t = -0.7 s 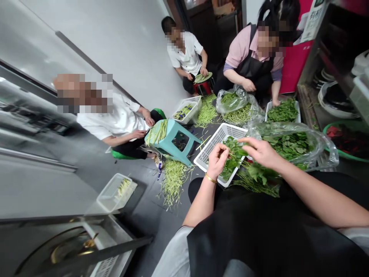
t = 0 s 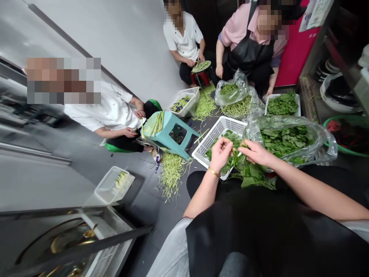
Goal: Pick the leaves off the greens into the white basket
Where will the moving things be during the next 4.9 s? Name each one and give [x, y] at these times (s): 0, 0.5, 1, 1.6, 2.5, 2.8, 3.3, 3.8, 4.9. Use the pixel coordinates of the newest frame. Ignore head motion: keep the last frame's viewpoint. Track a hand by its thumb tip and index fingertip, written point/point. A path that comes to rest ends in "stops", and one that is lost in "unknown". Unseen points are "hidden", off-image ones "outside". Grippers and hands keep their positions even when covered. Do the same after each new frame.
leafy green stem: [241, 160] [237, 160] [230, 160] [206, 155] [214, 154] [208, 153] [217, 156] [216, 153] [221, 159]
left hand: [234, 142]/[229, 146] [229, 138]/[227, 142] [229, 133]/[227, 137] [197, 133]/[198, 136] [208, 132]/[206, 139] [198, 133]/[198, 138] [206, 136]/[207, 140] [212, 145]/[214, 136] [219, 152]/[219, 139]
right hand: [238, 149]/[243, 151] [259, 149]/[260, 149] [226, 147]/[229, 150] [211, 133]/[211, 128] [209, 140]/[214, 144] [217, 143]/[223, 147] [210, 147]/[215, 150] [213, 139]/[214, 140] [216, 148]/[219, 150]

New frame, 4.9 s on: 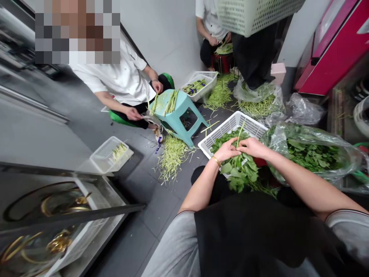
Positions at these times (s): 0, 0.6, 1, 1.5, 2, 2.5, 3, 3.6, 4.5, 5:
leafy green stem: [240, 162] [242, 157] [243, 156] [241, 150] [257, 156] [263, 168] [258, 167] [254, 165] [255, 172] [258, 165]
left hand: [242, 153]/[242, 139] [246, 141]/[245, 144] [249, 140]/[245, 142] [243, 129]/[242, 134] [260, 147]/[255, 150] [273, 159]/[264, 161] [266, 141]/[260, 147] [248, 138]/[244, 146] [261, 160]/[254, 160] [251, 146]/[250, 148]
right hand: [238, 148]/[241, 151] [249, 142]/[250, 146] [247, 146]/[246, 150] [263, 156]/[269, 163] [257, 149]/[262, 156] [271, 164]/[273, 168] [289, 150]/[286, 156] [264, 163]/[263, 170] [259, 166]/[263, 171] [263, 163]/[266, 168]

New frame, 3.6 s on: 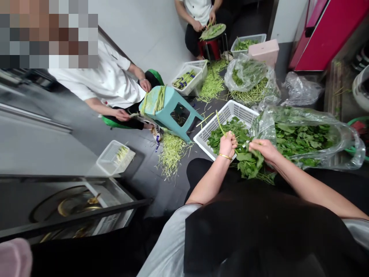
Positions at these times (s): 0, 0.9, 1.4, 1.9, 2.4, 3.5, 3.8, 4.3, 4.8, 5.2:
leafy green stem: [239, 154] [240, 160] [244, 153] [243, 160] [210, 162] [234, 160] [237, 160] [239, 151] [240, 158] [242, 155]
left hand: [232, 127]/[230, 136] [244, 148]/[240, 149] [237, 135]/[236, 137] [237, 140]/[237, 145] [204, 141]/[208, 152] [239, 154]/[234, 159] [240, 149]/[236, 152] [238, 144]/[236, 145] [240, 153]/[237, 154] [240, 146]/[236, 149]
right hand: [248, 151]/[248, 158] [243, 154]/[249, 159] [247, 151]/[251, 156] [238, 152]/[238, 153] [225, 134]/[225, 129] [236, 158]/[238, 162] [248, 143]/[250, 150] [240, 152]/[246, 156] [252, 149]/[258, 152] [240, 157]/[239, 159]

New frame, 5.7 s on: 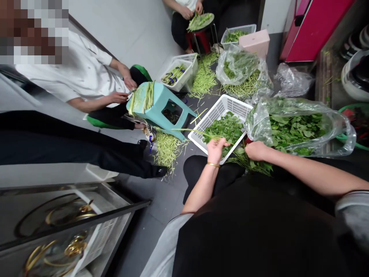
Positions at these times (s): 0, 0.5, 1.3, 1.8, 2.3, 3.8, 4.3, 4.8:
short leafy green sprig: hidden hidden hidden hidden hidden [343, 105] [232, 131] [222, 132]
left hand: [225, 138]/[223, 140] [233, 159]/[232, 159] [279, 117]/[279, 104] [286, 131]/[291, 127] [274, 124]/[275, 125] [281, 129]/[284, 128] [225, 132]/[225, 133] [220, 132]/[218, 133]
right hand: [246, 156]/[250, 158] [248, 114]/[248, 118] [293, 136]/[288, 134] [313, 133]/[310, 131] [302, 142]/[305, 141] outside [234, 122]/[240, 124] unknown

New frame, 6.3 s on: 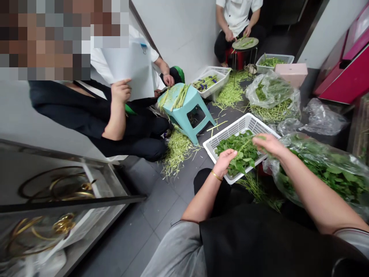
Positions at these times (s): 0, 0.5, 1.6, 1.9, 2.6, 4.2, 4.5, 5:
short leafy green sprig: [244, 150] [242, 162] [248, 163] [226, 146] hidden hidden hidden hidden
long leafy green stem: hidden hidden hidden hidden [311, 174] hidden [228, 133] [230, 132]
left hand: [239, 152]/[236, 156] [242, 160]/[241, 160] [238, 154]/[239, 156] [230, 151]/[230, 154] [286, 193]/[288, 193] unknown
right hand: [252, 140]/[255, 144] [244, 165]/[247, 165] [246, 158]/[247, 161] [254, 137]/[252, 137] [340, 186]/[336, 184] [242, 157]/[241, 155] [251, 194]/[248, 192] [248, 200]/[244, 197]

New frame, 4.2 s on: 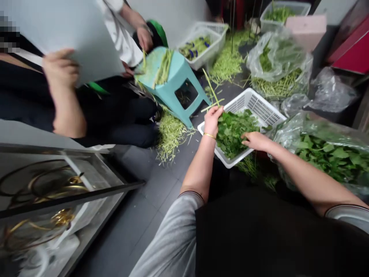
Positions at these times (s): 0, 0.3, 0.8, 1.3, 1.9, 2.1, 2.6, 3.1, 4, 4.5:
long leafy green stem: hidden [226, 115] [229, 114] [227, 114] [225, 116] [228, 121] [238, 127] [242, 133] [239, 141] [238, 142]
right hand: [242, 143]/[242, 140] [249, 176]/[247, 174] [246, 181]/[242, 178] [242, 174]/[239, 172] [247, 143]/[245, 143] [253, 117]/[250, 115] [249, 113]/[250, 116] [255, 109]/[253, 109] [243, 126]/[247, 130] [240, 143]/[242, 145]

